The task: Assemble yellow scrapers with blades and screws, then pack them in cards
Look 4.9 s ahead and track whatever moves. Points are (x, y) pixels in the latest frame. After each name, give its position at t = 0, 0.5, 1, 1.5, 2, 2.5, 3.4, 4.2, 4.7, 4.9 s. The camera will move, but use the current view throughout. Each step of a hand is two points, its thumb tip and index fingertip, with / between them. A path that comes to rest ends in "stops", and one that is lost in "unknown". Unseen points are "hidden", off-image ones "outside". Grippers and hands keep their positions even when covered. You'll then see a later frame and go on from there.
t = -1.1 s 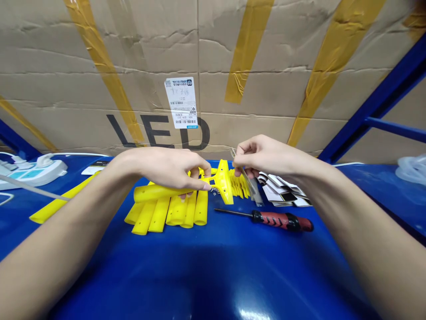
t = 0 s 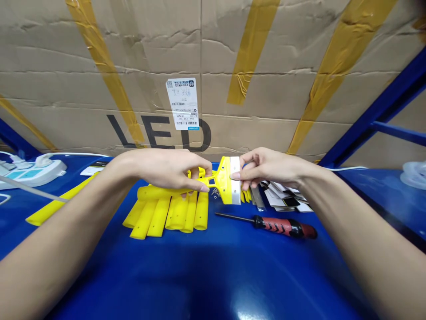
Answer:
yellow scraper handle: (186, 189) (184, 189) (185, 182) (186, 181) (186, 182) (187, 183) (184, 183) (185, 182) (191, 168) (191, 167)
metal scraper blade: (236, 180) (229, 180) (229, 177) (229, 176) (230, 178) (229, 179) (225, 178) (231, 174) (228, 172) (225, 172)
yellow clamp plate: hidden hidden hidden hidden (244, 181) (248, 167) (242, 162) (222, 174) (220, 170) (217, 170)
left hand: (210, 189)/(207, 182) (211, 190)/(205, 183) (210, 182)/(209, 174) (211, 181)/(210, 171) (212, 183)/(210, 171) (211, 184)/(210, 172) (207, 183)/(205, 174) (208, 183)/(204, 177) (218, 174)/(195, 174) (214, 173)/(193, 174)
right hand: (229, 184)/(240, 177) (221, 182)/(227, 178) (220, 170)/(224, 171) (249, 189)/(247, 184) (248, 189)/(244, 183) (252, 172)/(247, 155) (238, 164)/(240, 155) (217, 180)/(214, 174) (216, 179)/(216, 173) (217, 173)/(214, 172)

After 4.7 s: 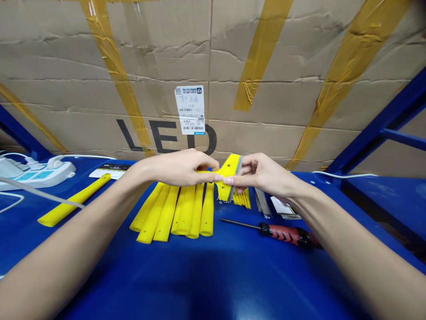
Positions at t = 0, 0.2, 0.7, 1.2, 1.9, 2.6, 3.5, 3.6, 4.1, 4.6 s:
yellow scraper handle: (198, 173) (198, 173) (198, 171) (185, 174) (183, 175) (180, 175) (183, 183) stops
metal scraper blade: (235, 179) (233, 178) (230, 177) (215, 185) (212, 186) (208, 186) (216, 202) (216, 201) (215, 198) (217, 196)
yellow clamp plate: (227, 176) (225, 177) (222, 176) (209, 181) (206, 184) (203, 183) (210, 195) (210, 194) (209, 191) (210, 190)
left hand: (225, 180)/(202, 180) (221, 179)/(200, 179) (221, 178)/(198, 179) (208, 182)/(191, 182) (203, 182)/(189, 184) (199, 180)/(183, 183) (209, 193)/(191, 194) (210, 192)/(190, 194) (207, 190)/(191, 192) (210, 187)/(191, 191)
right hand: (223, 186)/(222, 179) (224, 179)/(221, 178) (224, 178)/(226, 178) (234, 196)/(226, 196) (234, 198)/(232, 200) (226, 201)/(226, 203) (226, 178)/(233, 186) (224, 178)/(229, 187) (230, 182)/(226, 187) (230, 181)/(223, 185)

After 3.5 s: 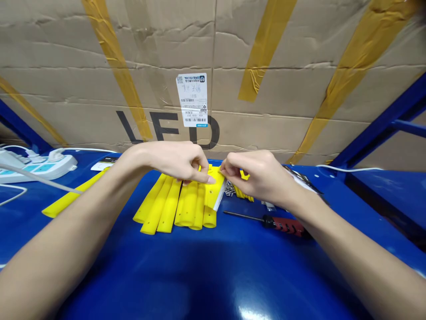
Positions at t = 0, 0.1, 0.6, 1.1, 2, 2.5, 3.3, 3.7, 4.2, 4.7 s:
metal scraper blade: (220, 194) (220, 193) (219, 190) (221, 188) (218, 182) (217, 182) (218, 183) (218, 183) (219, 180) (225, 178)
yellow clamp plate: (214, 187) (214, 186) (212, 183) (214, 182) (210, 179) (210, 180) (210, 181) (211, 180) (213, 177) (214, 171)
left hand: (213, 185)/(194, 186) (214, 184)/(193, 186) (211, 182)/(194, 184) (214, 178)/(195, 183) (206, 179)/(194, 182) (205, 180)/(191, 182) (205, 182)/(192, 183) (205, 182)/(190, 182) (209, 179)/(196, 181) (207, 174)/(193, 181)
right hand: (231, 170)/(237, 177) (228, 170)/(233, 178) (234, 174)/(230, 179) (235, 172)/(227, 177) (246, 180)/(238, 183) (239, 191)/(233, 195) (237, 193)/(233, 198) (236, 196)/(232, 198) (235, 187)/(240, 189) (223, 179)/(229, 195)

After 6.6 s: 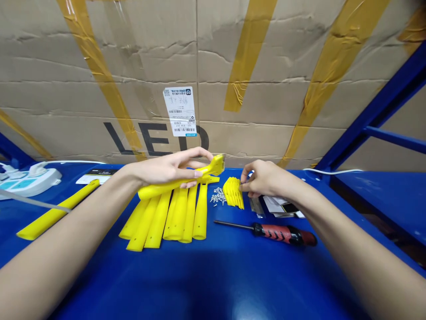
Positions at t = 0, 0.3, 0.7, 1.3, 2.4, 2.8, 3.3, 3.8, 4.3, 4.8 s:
metal scraper blade: (224, 162) (222, 161) (214, 161) (211, 165) (216, 159) (217, 158) (217, 157) (216, 155) (217, 156) (220, 165)
left hand: (204, 176)/(215, 165) (204, 173)/(213, 159) (197, 170)/(206, 159) (193, 173)/(202, 161) (197, 174)/(210, 161) (198, 174)/(212, 159) stops
right hand: (244, 190)/(243, 184) (243, 192)/(240, 186) (231, 194)/(229, 195) (228, 200)/(226, 206) (220, 180)/(217, 180) (224, 172)/(218, 173) (229, 172)/(219, 175) (223, 174)/(216, 176) (218, 172)/(215, 174) (225, 161)/(213, 160)

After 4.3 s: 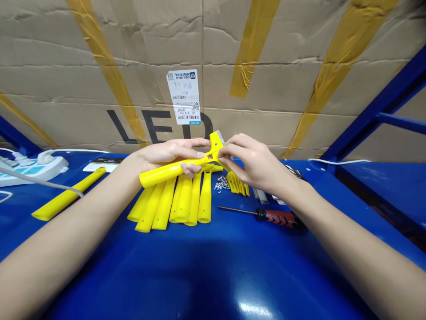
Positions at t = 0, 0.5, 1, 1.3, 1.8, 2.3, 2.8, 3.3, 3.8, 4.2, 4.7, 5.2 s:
yellow scraper handle: (184, 166) (183, 166) (182, 168) (180, 167) (181, 167) (182, 166) (180, 165) (182, 167) (189, 173) (189, 174) (189, 173) (182, 181)
metal scraper blade: (222, 140) (225, 150) (221, 146) (219, 146) (222, 145) (222, 147) (216, 150) (218, 147) (231, 156) (235, 155) (230, 151) (225, 154)
small silver screw: (220, 156) (221, 158) (222, 160) (221, 163) (222, 164) (222, 163) (216, 162) (222, 166) (228, 171) (231, 173) (230, 165) (226, 169)
small silver screw: hidden hidden hidden hidden hidden hidden hidden (218, 177) (223, 151) (226, 153) (220, 147) (214, 151)
left hand: (205, 157)/(217, 145) (205, 157)/(218, 145) (204, 160)/(215, 147) (201, 159)/(212, 147) (202, 157)/(216, 144) (202, 158)/(214, 145) (199, 157)/(209, 146) (203, 160)/(212, 149) (212, 165)/(221, 154) (215, 166)/(225, 156) (212, 162)/(222, 150) (212, 167)/(217, 153)
right hand: (223, 157)/(220, 159) (231, 146)/(218, 145) (225, 159)/(219, 157) (221, 163)/(220, 165) (221, 163)/(227, 159) (222, 164)/(228, 151) (225, 191)/(222, 194) (224, 178)/(224, 178) (232, 153)/(239, 150) (226, 153)/(233, 139) (240, 139)/(247, 140) (275, 219)/(262, 213)

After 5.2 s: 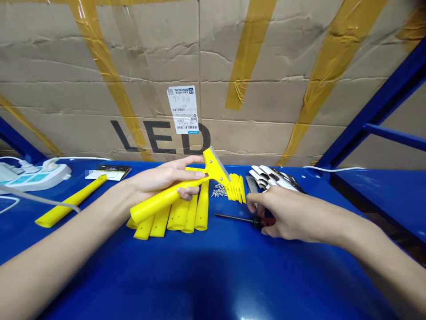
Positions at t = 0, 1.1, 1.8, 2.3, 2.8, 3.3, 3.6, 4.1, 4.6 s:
yellow scraper handle: (180, 190) (169, 193) (169, 194) (174, 201) (179, 207) (178, 206) (178, 208) stops
metal scraper blade: (221, 164) (202, 159) (203, 162) stops
red and black screwdriver: (268, 222) (266, 182) (263, 186) (262, 178) (265, 179) (260, 177) stops
small silver screw: (222, 179) (205, 171) (205, 175) hidden hidden hidden hidden hidden hidden
small silver screw: (210, 161) (194, 158) (195, 161) (198, 162) hidden hidden hidden hidden hidden
left hand: (208, 176)/(214, 163) (195, 173)/(197, 161) (195, 175)/(198, 165) (201, 175)/(198, 164) (205, 178)/(197, 165) (204, 178)/(195, 166) stops
right hand: (269, 227)/(258, 221) (264, 187)/(263, 178) (263, 192)/(259, 181) (275, 175)/(277, 171) (288, 160)/(283, 172) (278, 175)/(280, 166) (282, 170)/(283, 165) (284, 166)/(283, 173) (283, 167)/(279, 168)

